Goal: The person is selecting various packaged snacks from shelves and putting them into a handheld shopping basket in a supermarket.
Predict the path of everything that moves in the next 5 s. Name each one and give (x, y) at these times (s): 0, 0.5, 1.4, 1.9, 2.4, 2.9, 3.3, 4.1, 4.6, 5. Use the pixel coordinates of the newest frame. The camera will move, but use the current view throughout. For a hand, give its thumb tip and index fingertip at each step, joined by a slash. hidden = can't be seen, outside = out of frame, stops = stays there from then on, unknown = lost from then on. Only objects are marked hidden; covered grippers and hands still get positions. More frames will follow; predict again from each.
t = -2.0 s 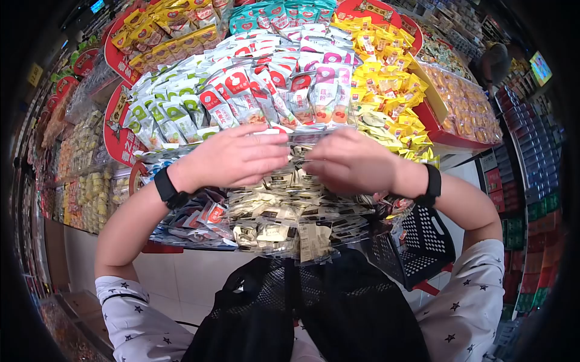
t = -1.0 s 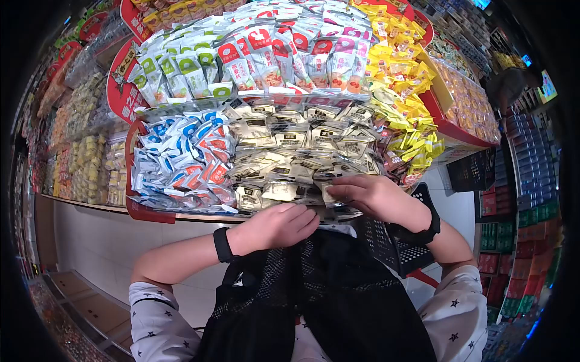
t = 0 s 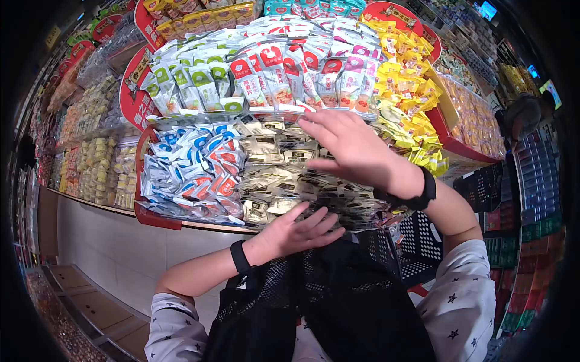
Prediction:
black shopping basket with red handle: (412, 244) (412, 244) (412, 244) (422, 252) (420, 251) (420, 255) (418, 263) (390, 312) (376, 302) (357, 299)
left hand: (313, 233)/(337, 225) (317, 218)/(328, 177) (302, 232)/(314, 216) outside outside outside (314, 346)/(310, 343) outside outside/(267, 361) (233, 361)/(236, 360)
right hand: (316, 169)/(305, 125) (323, 220)/(322, 166) (343, 201)/(364, 160) (416, 275)/(420, 268) (448, 292)/(449, 292) (448, 285)/(448, 290) (443, 292)/(442, 294) (409, 294)/(409, 293) (411, 281)/(415, 282) (376, 297)/(383, 298)

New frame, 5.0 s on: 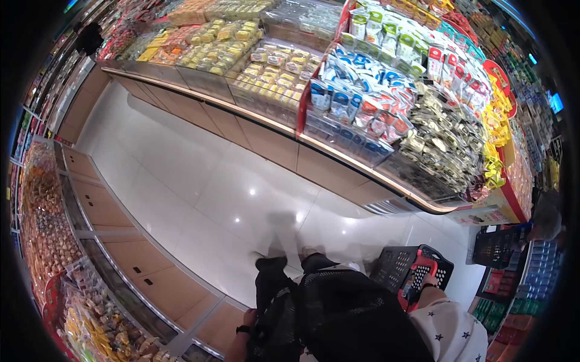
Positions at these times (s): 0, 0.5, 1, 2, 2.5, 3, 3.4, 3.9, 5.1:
black shopping basket with red handle: (410, 273) (373, 271) (316, 233) (191, 169) (178, 176) (165, 187) (157, 183) (148, 170) (140, 154)
left hand: (256, 310)/(258, 310) (198, 264)/(200, 264) (173, 229)/(176, 230) (160, 157)/(167, 158) (137, 210)/(141, 209) (152, 246)/(156, 244) (171, 237)/(174, 236) (168, 212)/(172, 209) (148, 192)/(153, 189)
right hand: (427, 275)/(429, 280) (350, 274)/(354, 275) (289, 220)/(293, 223) (163, 182)/(170, 184) (138, 216)/(144, 217) (155, 246)/(158, 243) (174, 233)/(175, 228) (171, 202)/(172, 201) (151, 180)/(151, 178)

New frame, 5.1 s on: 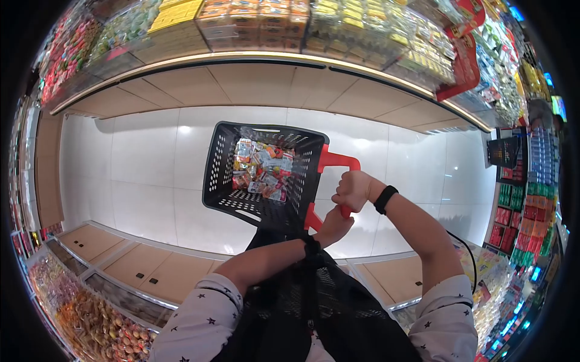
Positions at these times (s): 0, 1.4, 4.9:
black shopping basket with red handle: (265, 176) (176, 144) (165, 139)
left hand: (352, 217)/(346, 209) (225, 186)/(223, 189) (238, 162)/(233, 156)
right hand: (349, 202)/(347, 199) (222, 182)/(223, 184) (210, 143)/(215, 133)

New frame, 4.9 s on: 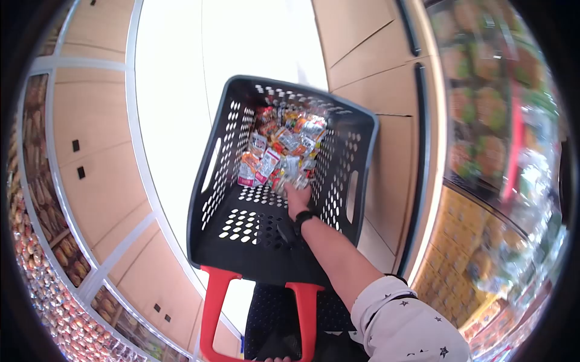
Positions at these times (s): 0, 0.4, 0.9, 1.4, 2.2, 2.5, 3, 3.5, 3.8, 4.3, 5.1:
black shopping basket with red handle: (281, 181) (279, 179) (313, 166) stops
wrapped yellow cake with white label: (297, 179) (308, 180) outside outside outside (418, 355) (396, 361) outside outside (392, 361) (424, 359)
wrapped yellow cake with white label: (282, 180) (272, 183) (282, 355) outside (431, 353) (442, 344) (424, 348) outside outside (390, 360) (418, 356)
left hand: outside/(286, 358) (282, 355)/(292, 348) (268, 338)/(283, 325) outside/(315, 335) outside/(435, 340) (431, 359)/(447, 330) (409, 361)/(432, 338) outside/(416, 354) outside/(410, 355) outside/(399, 351) outside/(431, 342)
right hand: (286, 183)/(300, 178) (284, 189)/(286, 177) outside outside outside/(436, 355) (406, 361)/(427, 347) outside/(401, 354) outside outside/(398, 360) outside/(397, 355) outside/(428, 355)

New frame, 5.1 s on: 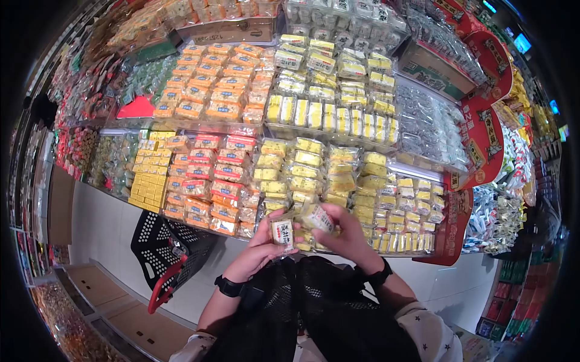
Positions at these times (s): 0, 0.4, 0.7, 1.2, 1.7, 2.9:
wrapped yellow cake with white label: (317, 218) (303, 73) (298, 76) (296, 67) (292, 73) (292, 73)
wrapped yellow cake with white label: (283, 233) (252, 217) (245, 224) (238, 216) (252, 216) (330, 68)
left hand: (284, 248)/(283, 210) (251, 233)/(259, 197) (245, 235)/(252, 204) (239, 226)/(243, 195) (255, 231)/(257, 215) (180, 235)/(183, 229)
right hand: (314, 234)/(321, 208) (304, 84)/(304, 64) (298, 83)/(301, 71) (302, 83)/(303, 66) (260, 229)/(250, 202) (333, 68)/(338, 66)

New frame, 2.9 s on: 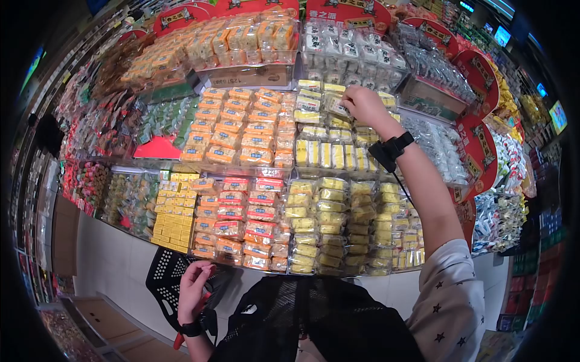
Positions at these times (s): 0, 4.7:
left hand: (207, 270)/(210, 264) (280, 342)/(277, 341)
right hand: (343, 106)/(347, 104) (187, 312)/(196, 313)

